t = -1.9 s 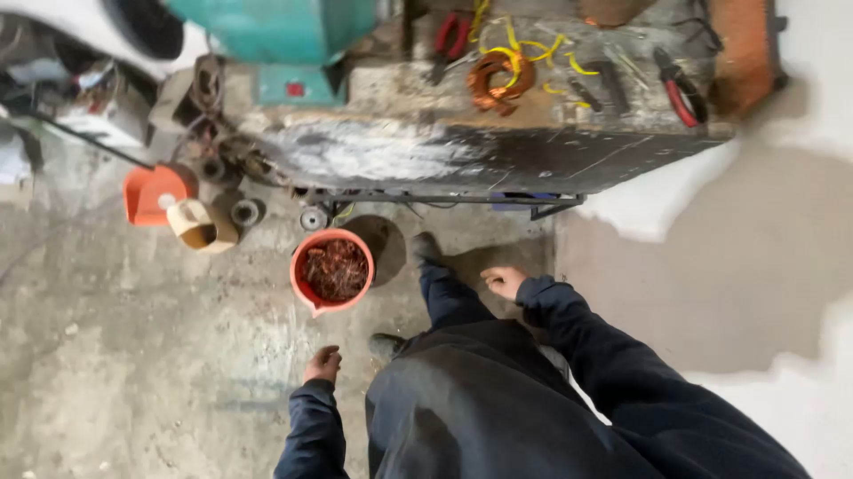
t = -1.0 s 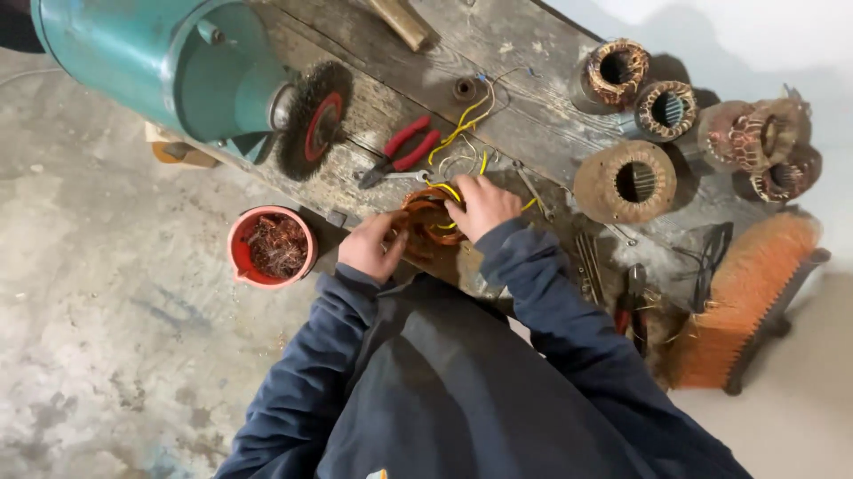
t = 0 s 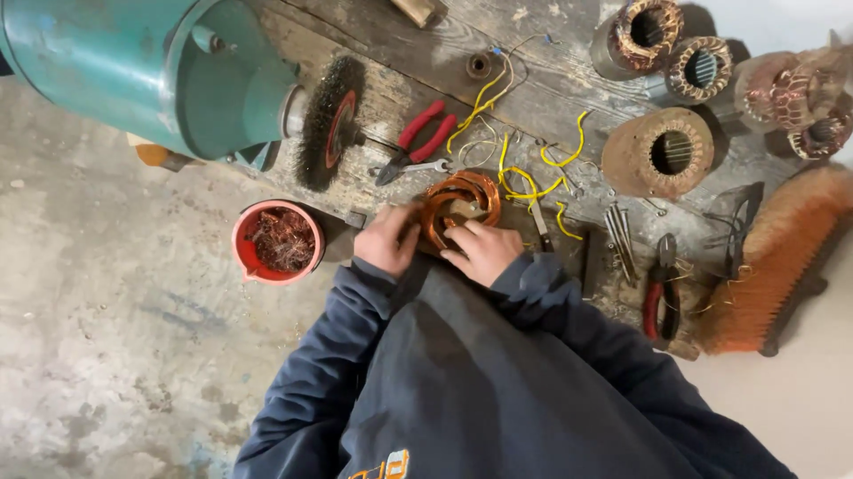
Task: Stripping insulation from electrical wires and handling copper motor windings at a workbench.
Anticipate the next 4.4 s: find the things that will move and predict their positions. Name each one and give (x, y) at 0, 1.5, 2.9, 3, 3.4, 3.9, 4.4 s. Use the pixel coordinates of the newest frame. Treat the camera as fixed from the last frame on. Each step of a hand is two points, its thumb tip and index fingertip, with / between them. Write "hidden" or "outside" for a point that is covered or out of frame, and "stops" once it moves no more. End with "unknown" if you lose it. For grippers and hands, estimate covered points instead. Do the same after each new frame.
left hand: (416, 227)/(418, 204) (439, 254)/(429, 227) (436, 257)/(444, 209) (433, 258)/(448, 206) (430, 242)/(450, 208) (431, 245)/(449, 218) (431, 240)/(442, 215)
right hand: (444, 255)/(450, 235) (436, 235)/(438, 233) (437, 242)/(442, 234) (436, 239)/(441, 230) (440, 242)/(442, 235) (444, 247)/(448, 242) (448, 239)/(452, 240)

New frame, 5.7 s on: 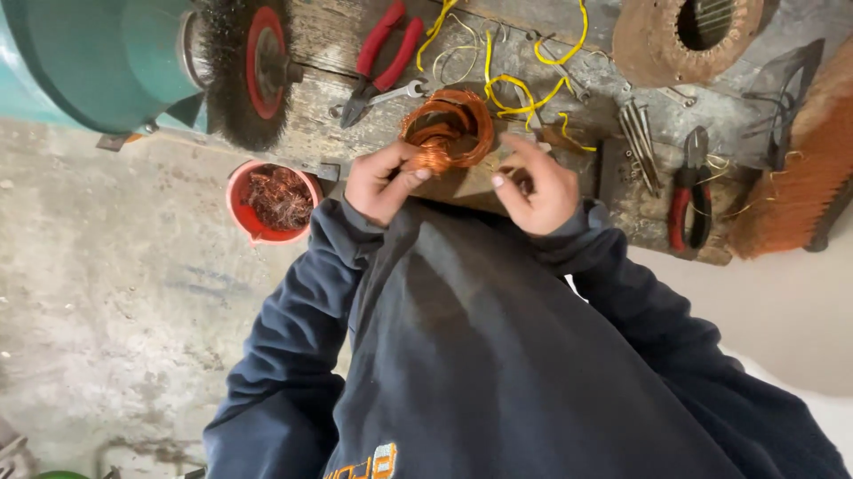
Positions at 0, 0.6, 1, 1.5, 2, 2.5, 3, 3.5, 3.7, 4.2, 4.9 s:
copper winding coil: (448, 130) (433, 122) (425, 130) (447, 134) (447, 134) (447, 134) (440, 124) (444, 122) (439, 121) (445, 120) (454, 114)
copper winding segment: hidden (282, 206) (255, 269) (231, 261) hidden hidden hidden hidden hidden hidden hidden
copper winding segment: hidden hidden hidden hidden hidden hidden (410, 143) (381, 175) (299, 216) (256, 239) hidden
left hand: (425, 171)/(423, 160) (295, 225)/(308, 221) (267, 267)/(274, 265) (243, 256)/(251, 254) (334, 217)/(332, 208) (397, 188)/(383, 175) (407, 163)/(392, 148) (370, 189)/(354, 183) (303, 233)/(302, 232) (259, 261)/(254, 276) (364, 225)/(359, 203)
right hand: (497, 175)/(508, 136) (416, 171)/(406, 149) (413, 162)/(412, 156) (501, 136)/(511, 129) (583, 121)/(594, 113) (541, 132)/(543, 123) (444, 175)/(439, 137) (452, 174)/(450, 139) (446, 181)/(444, 162) (443, 182)/(444, 166) (460, 159)/(467, 139)

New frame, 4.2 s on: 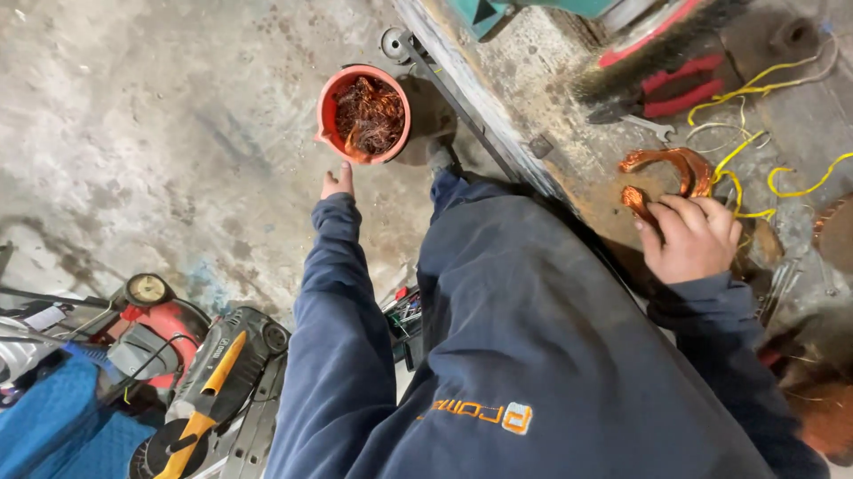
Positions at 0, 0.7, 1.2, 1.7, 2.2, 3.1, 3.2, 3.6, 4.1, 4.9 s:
copper winding coil: (673, 173) (693, 176) (707, 175) (659, 149) (681, 166) (653, 176) stops
paper-wrapped copper winding segment: hidden hidden (750, 240) (736, 219) (752, 237) (740, 260) (743, 260) (717, 259) (707, 261) (747, 280)
brown insulation paper strip: hidden hidden hidden hidden hidden hidden hidden (726, 218) (689, 235) (641, 218)
left hand: (345, 161)/(327, 170) (560, 213)/(564, 191) (706, 265)/(759, 221) (730, 255)/(712, 218) (729, 234)/(722, 172) (719, 268)/(737, 247) (723, 275)/(737, 251) (728, 223)/(728, 221) (690, 219)/(684, 220) (644, 236)/(641, 228)
right hand: (639, 223)/(653, 211) (683, 217)/(703, 206) (761, 248)/(741, 222) (744, 243)/(726, 213) (777, 257)/(768, 231) (712, 254)/(756, 257) (710, 259)/(753, 251) (723, 263)/(752, 265) (733, 257)/(750, 255) (773, 278)/(786, 275)

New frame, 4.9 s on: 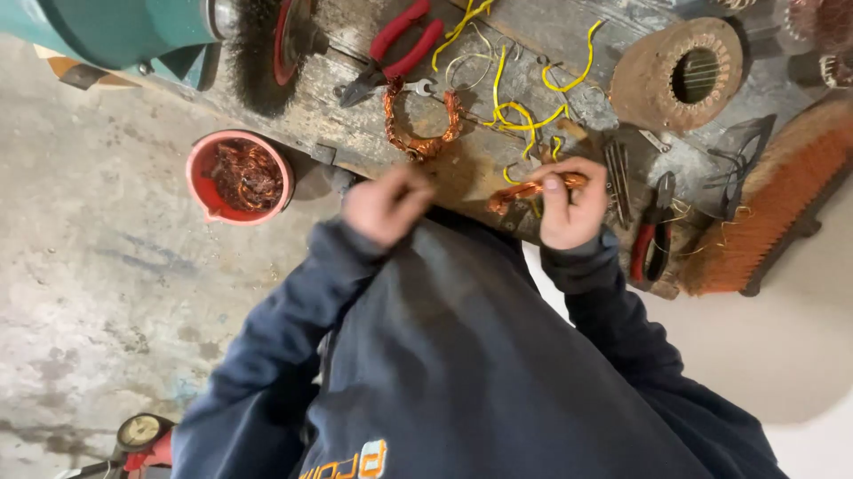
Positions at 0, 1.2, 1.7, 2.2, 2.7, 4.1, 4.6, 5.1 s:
copper winding coil: (421, 136) (421, 136) (421, 136) (421, 136) (426, 123) (445, 200) (463, 191) (445, 182)
paper-wrapped copper winding segment: (533, 189) (246, 243) hidden hidden hidden hidden hidden hidden
left hand: (426, 195)/(422, 188) (244, 254)/(250, 250) (310, 225)/(306, 216) (376, 181)/(375, 156) (445, 176)/(432, 147) (444, 126)/(441, 134) (444, 138)/(460, 154) (415, 125)/(428, 119)
right hand: (550, 176)/(560, 168) (420, 213)/(413, 194) (435, 212)/(434, 197) (452, 131)/(465, 95) (443, 120)/(451, 98) (483, 224)/(487, 217) (489, 148)/(478, 137) (525, 145)/(503, 149)

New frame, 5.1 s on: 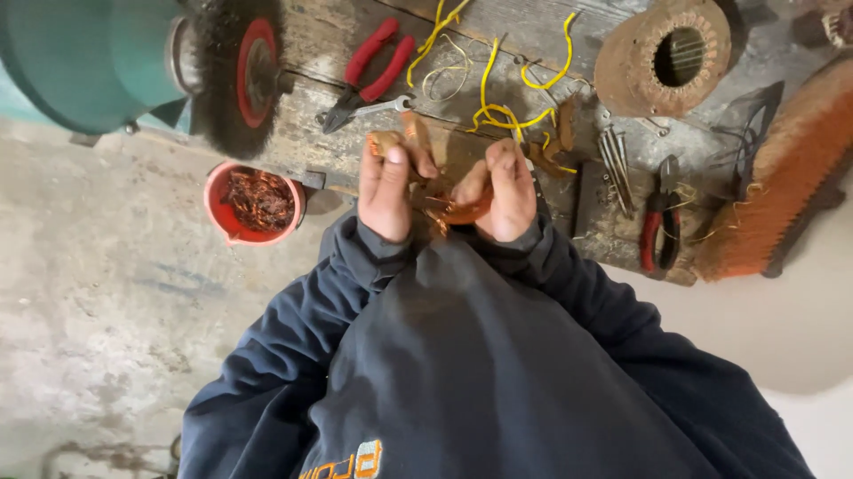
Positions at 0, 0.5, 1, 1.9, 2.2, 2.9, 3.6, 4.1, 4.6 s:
copper winding coil: (433, 200) (236, 275) (235, 390) (310, 260) (373, 238) (418, 149) (344, 151) (403, 178) (391, 196)
bare copper wire bundle: (467, 210) (337, 249) (233, 233) hidden hidden hidden hidden hidden hidden
left hand: (395, 151)/(408, 143) (220, 283)/(233, 286) (220, 414)/(230, 411) (302, 289)/(319, 280) (354, 259)/(372, 257) (446, 178)/(443, 158) (307, 142)/(335, 140) (391, 189)/(416, 174) (383, 220)/(385, 191)
right hand: (507, 156)/(487, 161) (343, 193)/(339, 192) (215, 221)/(210, 193) (303, 291)/(286, 246) (355, 280)/(347, 239) (462, 172)/(466, 151) (512, 264)/(502, 255) (440, 228)/(448, 190) (396, 241)/(398, 205)

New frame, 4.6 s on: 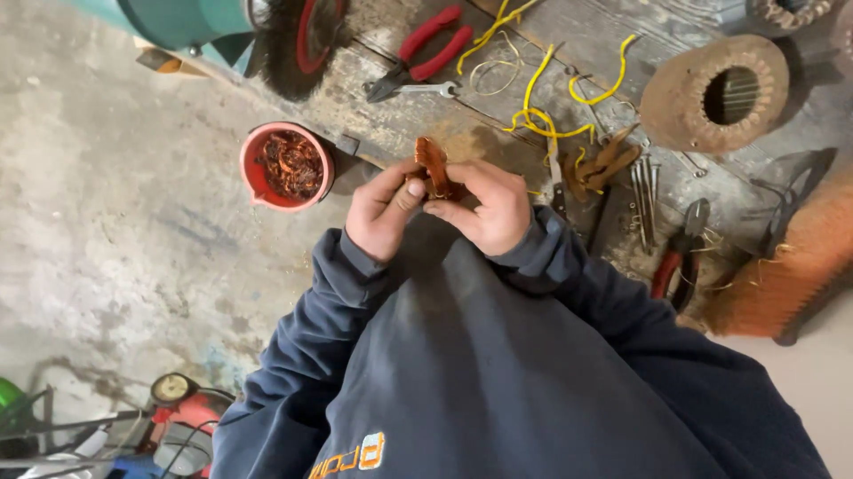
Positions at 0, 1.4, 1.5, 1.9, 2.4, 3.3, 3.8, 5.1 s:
copper winding coil: (432, 168) (462, 193) (466, 199) (538, 209) (593, 243) (495, 183) (374, 215) (323, 218)
brown insulation paper scrap: hidden hidden hidden (370, 198) (602, 150) hidden hidden hidden
left hand: (420, 187)/(427, 162) (446, 190)/(439, 193) (444, 185)/(438, 192) (360, 174)/(364, 176) (580, 182)/(592, 139) (461, 222)/(460, 228) (261, 201)/(305, 181) (269, 192)/(275, 177)
right hand: (429, 206)/(439, 171) (462, 210)/(471, 186) (462, 209)/(471, 190) (543, 204)/(560, 190) (593, 237)/(611, 227) (495, 190)/(491, 167) (363, 221)/(361, 210) (295, 224)/(290, 217)

